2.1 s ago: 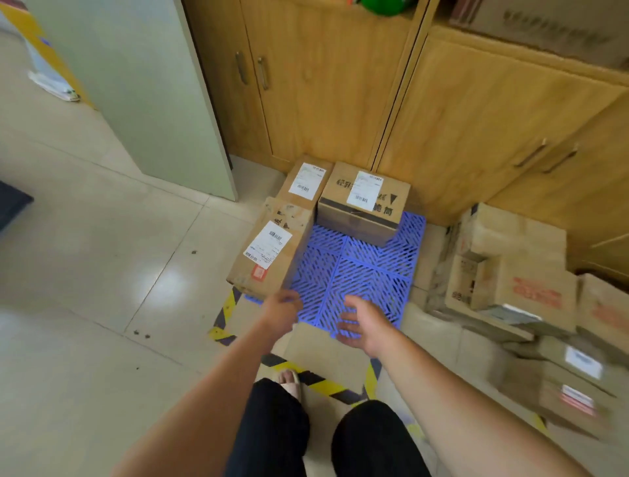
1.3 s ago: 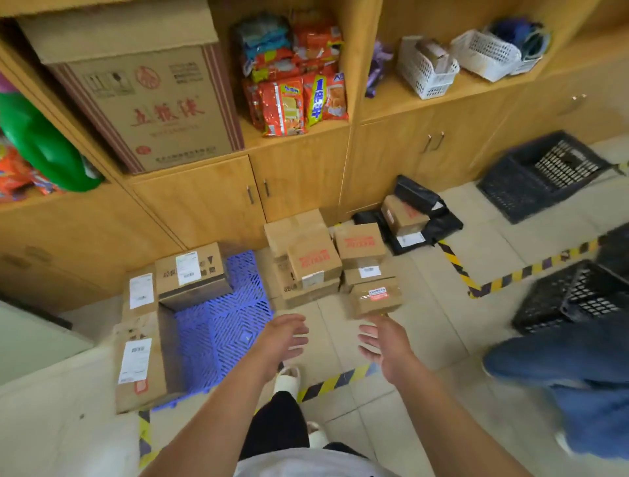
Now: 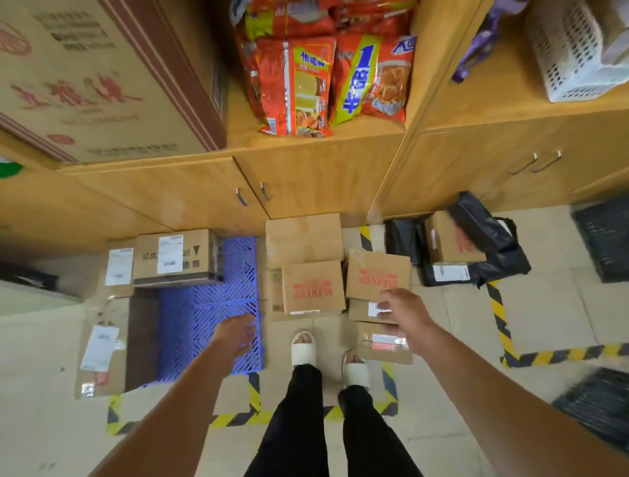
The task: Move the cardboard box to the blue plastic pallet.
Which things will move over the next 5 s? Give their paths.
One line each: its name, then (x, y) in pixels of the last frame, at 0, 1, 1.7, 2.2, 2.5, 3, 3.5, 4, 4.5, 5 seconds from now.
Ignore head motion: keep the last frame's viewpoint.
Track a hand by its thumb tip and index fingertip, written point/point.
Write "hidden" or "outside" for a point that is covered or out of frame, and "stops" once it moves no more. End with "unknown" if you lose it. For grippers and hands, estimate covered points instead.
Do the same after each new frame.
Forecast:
large cardboard box with black print: (305, 239) (303, 239) (281, 216) (330, 449) outside outside outside outside (126, 396) (169, 329)
left hand: (251, 320)/(255, 325) (278, 250)/(270, 258) (186, 269)/(208, 265) outside/(167, 475) outside outside outside outside (50, 416)/(67, 387) (123, 343)/(122, 328)
right hand: (383, 293)/(378, 293) (324, 231)/(337, 237) (353, 206)/(369, 199) (500, 453)/(455, 336) outside outside outside (73, 461)/(138, 409) (143, 384)/(164, 367) (180, 329)/(203, 313)

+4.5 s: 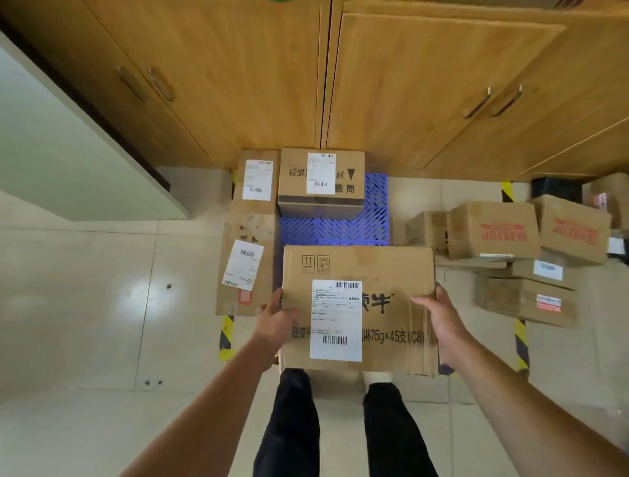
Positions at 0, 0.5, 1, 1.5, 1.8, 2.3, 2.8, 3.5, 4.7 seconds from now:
large cardboard box with black print: (358, 309) (325, 254) (322, 240) (319, 241) stops
left hand: (297, 315)/(287, 289) (287, 259)/(280, 244) (295, 261)/(284, 233) (290, 259)/(279, 232) (286, 276)/(275, 266) (500, 405)/(502, 403) outside outside (490, 250)/(464, 251)
right hand: (410, 294)/(419, 280) (352, 254)/(368, 242) (353, 247)/(366, 228) (357, 248)/(374, 235) (376, 271)/(386, 265) outside outside outside (541, 243)/(537, 245)

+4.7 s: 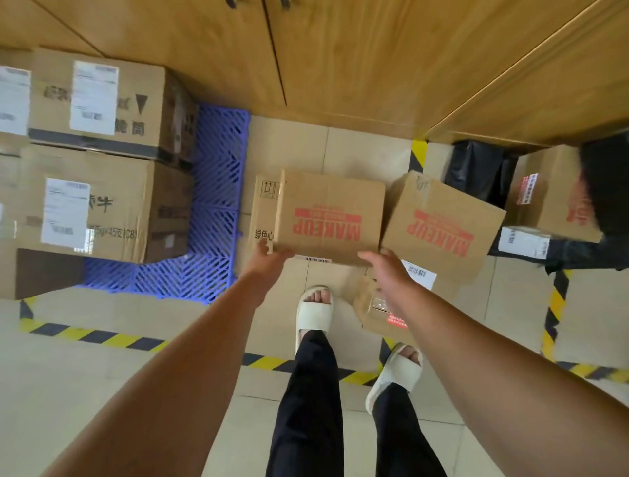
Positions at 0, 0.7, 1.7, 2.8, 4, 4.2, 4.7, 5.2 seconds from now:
MAKEUP cardboard box: (329, 217) (317, 281) outside outside (202, 121) (203, 118) (202, 127) (202, 127)
left hand: (292, 251)/(276, 244) (165, 306)/(191, 265) unknown
right hand: (359, 252)/(370, 250) (417, 256)/(415, 222) unknown

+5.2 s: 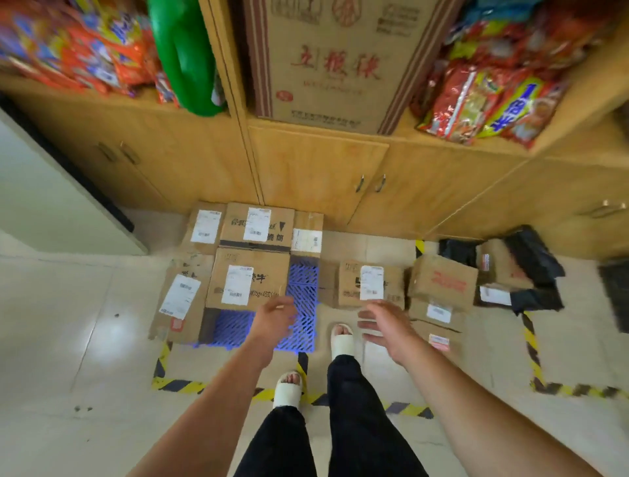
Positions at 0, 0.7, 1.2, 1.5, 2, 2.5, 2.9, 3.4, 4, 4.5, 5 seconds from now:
MAKEUP cardboard box: (444, 281) (444, 281) (444, 281) (444, 281) (444, 281) (445, 280) (475, 307) (570, 313) outside outside outside
left hand: (287, 312)/(295, 307) (486, 428)/(484, 427) (514, 408)/(509, 406) (476, 384)/(481, 386) (459, 322)/(448, 318) (440, 294)/(428, 292) (473, 293)/(454, 285) (564, 323)/(548, 302) outside outside outside
right hand: (363, 306)/(360, 306) outside outside (614, 394)/(608, 395) (523, 321)/(522, 324) (475, 297)/(472, 297) (516, 294)/(512, 296) outside outside outside outside

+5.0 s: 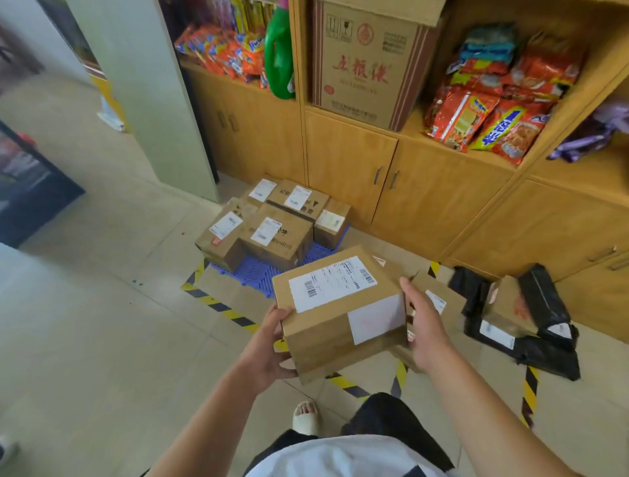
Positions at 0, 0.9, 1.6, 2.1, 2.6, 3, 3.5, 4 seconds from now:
MAKEUP cardboard box: (341, 310) (307, 219) (315, 254) (315, 249) stops
left hand: (293, 313)/(294, 310) (281, 218)/(281, 224) (277, 252)/(276, 235) (278, 255)/(281, 238) (262, 249)/(260, 242) (264, 222)/(268, 223) (334, 270)/(336, 275) (444, 365)/(448, 368)
right hand: (399, 279)/(390, 285) (316, 194)/(349, 213) (306, 244)/(334, 241) (317, 249)/(328, 238) (311, 228)/(322, 227) (313, 212)/(313, 209) (361, 329)/(362, 327) (505, 476)/(501, 464)

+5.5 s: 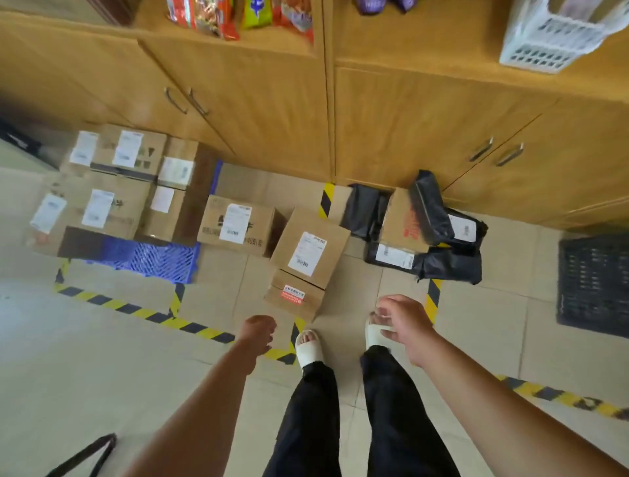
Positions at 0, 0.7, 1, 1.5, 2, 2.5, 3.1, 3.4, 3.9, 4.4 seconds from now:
flat cardboard box with red sticker: (310, 250) (312, 247) (317, 237) (290, 293) (92, 422) outside outside outside (8, 225) (119, 160)
left hand: (272, 329)/(275, 329) (287, 262)/(272, 257) (290, 259)/(277, 254) (212, 313)/(216, 310) outside outside outside outside outside (75, 179)/(77, 169)
right hand: (381, 304)/(375, 305) (320, 261)/(321, 267) (325, 249)/(338, 253) (324, 280)/(327, 285) (112, 381)/(140, 349) outside outside outside (17, 227)/(14, 223) (123, 186)/(135, 174)

